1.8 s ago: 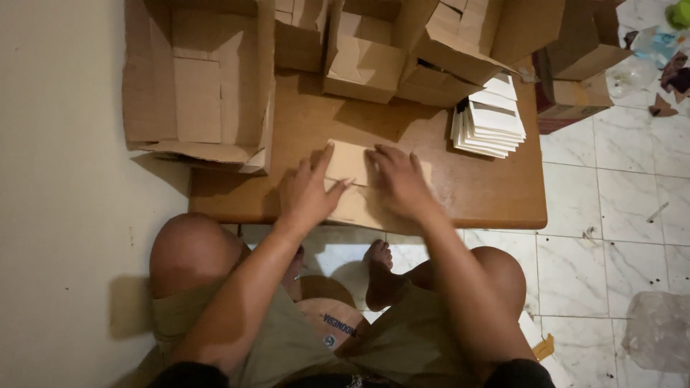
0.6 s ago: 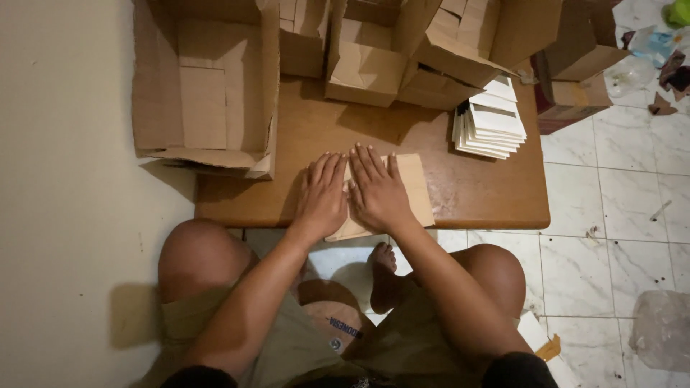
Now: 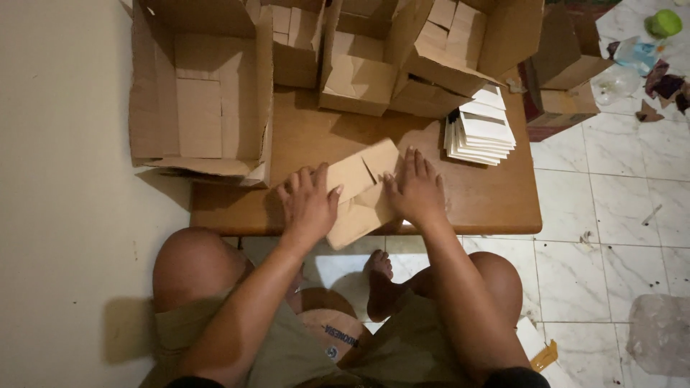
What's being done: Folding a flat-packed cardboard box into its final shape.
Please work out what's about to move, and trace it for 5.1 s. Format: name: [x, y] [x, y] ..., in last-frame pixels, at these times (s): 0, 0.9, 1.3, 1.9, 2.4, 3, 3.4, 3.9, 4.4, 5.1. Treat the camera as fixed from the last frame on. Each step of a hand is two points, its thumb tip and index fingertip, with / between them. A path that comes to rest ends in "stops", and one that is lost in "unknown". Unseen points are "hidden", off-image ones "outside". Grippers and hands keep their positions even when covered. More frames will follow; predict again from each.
small closed brown cardboard box: [361, 194] [362, 215] [362, 217] [375, 201] [352, 206] [360, 208] [352, 198] [353, 222] [358, 233] [363, 206]
left hand: [338, 191]/[324, 166] [341, 192]/[332, 165] [345, 195]/[333, 165] [346, 192]/[319, 191] [338, 192]/[333, 163] [340, 189]/[317, 162] [323, 180]/[307, 164] [343, 194]/[332, 165] [334, 183]/[332, 178] [337, 176]/[327, 167]
right hand: [385, 176]/[410, 151] [369, 182]/[380, 155] [363, 178]/[384, 157] [366, 180]/[384, 159] [350, 184]/[362, 155] [393, 168]/[403, 173] [373, 198]/[401, 177] [371, 197]/[362, 164] [371, 184]/[388, 160] [371, 174]/[392, 161]

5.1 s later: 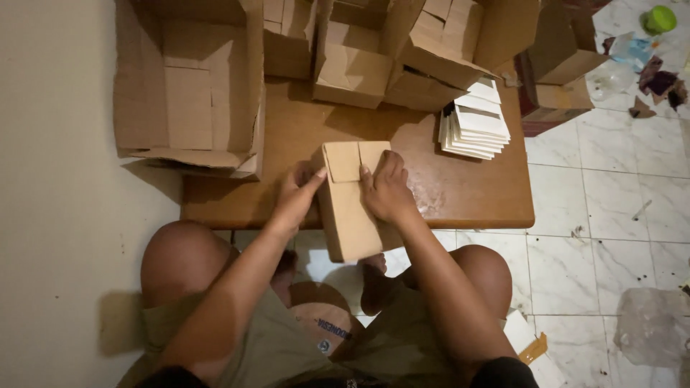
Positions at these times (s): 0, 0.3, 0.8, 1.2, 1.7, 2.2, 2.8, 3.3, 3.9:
small closed brown cardboard box: [357, 200] [347, 185] [343, 187] [346, 188] [358, 175] [353, 192] [350, 192] [351, 195] [348, 199]
left hand: [330, 170]/[320, 161] [340, 176]/[324, 143] [327, 161]/[330, 143] [324, 168]/[320, 149] [350, 186]/[319, 156] [341, 191]/[340, 163] [333, 196]/[334, 161] [340, 190]/[335, 162] [328, 188]/[324, 156]
right hand: [365, 168]/[386, 155] [365, 148]/[362, 149] [351, 171]/[365, 139] [352, 174]/[357, 151] [399, 162]/[398, 145] [345, 180]/[355, 149] [338, 173]/[337, 146] [369, 165]/[373, 136] [335, 187]/[327, 156]

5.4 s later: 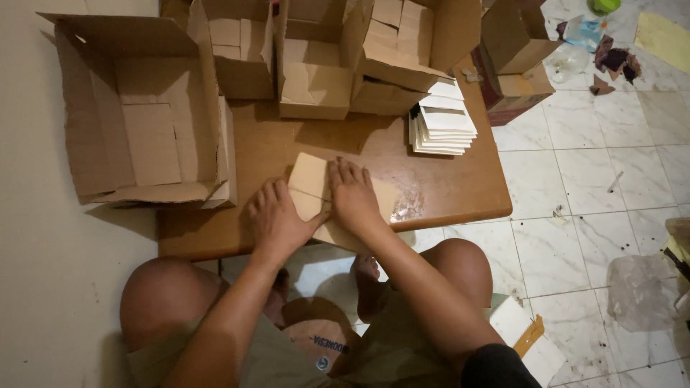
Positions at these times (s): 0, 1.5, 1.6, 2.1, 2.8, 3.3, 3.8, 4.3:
small closed brown cardboard box: [340, 204] [326, 203] [326, 204] [326, 204] [326, 206] [328, 200] [330, 213] [327, 217]
left hand: [328, 213]/[287, 187] [307, 201]/[299, 174] [307, 201]/[299, 174] [308, 201]/[299, 174] [312, 204]/[296, 176] [315, 202]/[284, 183] [322, 205]/[306, 171] [319, 204]/[306, 175]
right hand: [329, 207]/[335, 162] [332, 183]/[336, 154] [341, 177]/[352, 151] [319, 185]/[323, 160] [343, 176]/[354, 148] [339, 175]/[356, 150] [318, 186]/[321, 161] [338, 174]/[345, 151]

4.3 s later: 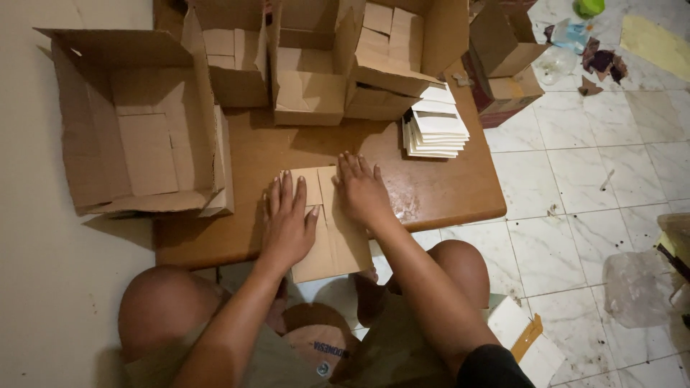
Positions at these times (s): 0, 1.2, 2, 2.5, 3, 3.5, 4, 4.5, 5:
right hand: [334, 179]/[341, 157] [319, 197]/[321, 169] [318, 200]/[315, 167] [332, 182]/[337, 159] [332, 183]/[335, 160] [329, 187]/[333, 164] [325, 191]/[329, 164] [326, 197]/[329, 166] [324, 191]/[334, 163]

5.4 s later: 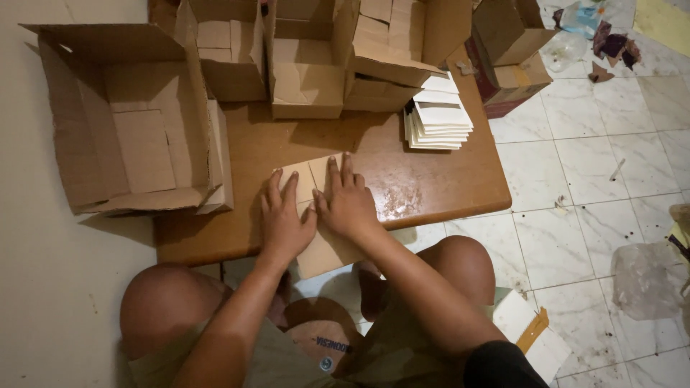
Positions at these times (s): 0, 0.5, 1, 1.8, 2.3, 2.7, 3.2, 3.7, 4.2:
small closed brown cardboard box: [325, 214] [335, 217] [336, 214] [337, 199] [327, 208] stops
left hand: [310, 210]/[295, 175] [308, 209]/[299, 177] [309, 201]/[297, 175] [302, 195]/[289, 183] [298, 196]/[293, 174] [311, 198]/[295, 176] stops
right hand: [315, 193]/[333, 161] [317, 205]/[304, 173] [318, 199]/[334, 163] [317, 201]/[325, 164] [320, 192]/[322, 164] [321, 190]/[322, 165] [323, 184]/[325, 159] [308, 195]/[305, 173] [321, 185]/[325, 163]

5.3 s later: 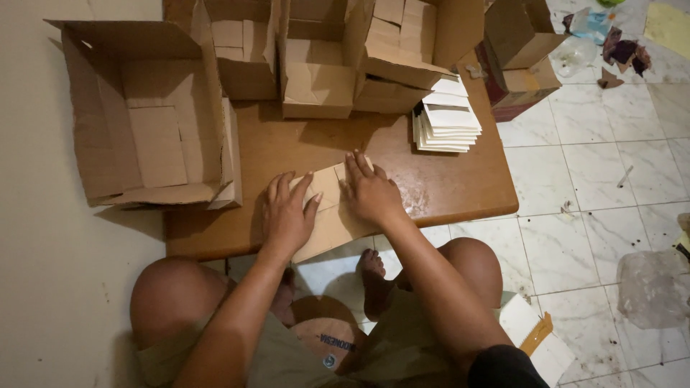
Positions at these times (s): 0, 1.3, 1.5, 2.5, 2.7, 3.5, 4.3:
left hand: [319, 199]/[310, 178] [318, 197]/[302, 174] [319, 198]/[305, 175] [316, 196]/[300, 173] [316, 198]/[300, 173] [320, 198]/[303, 176] [324, 205]/[299, 213]
right hand: [344, 185]/[350, 156] [342, 182]/[351, 161] [340, 187]/[347, 161] [320, 198]/[321, 170] [323, 200]/[318, 171] [350, 180]/[365, 154] [349, 180]/[365, 153]

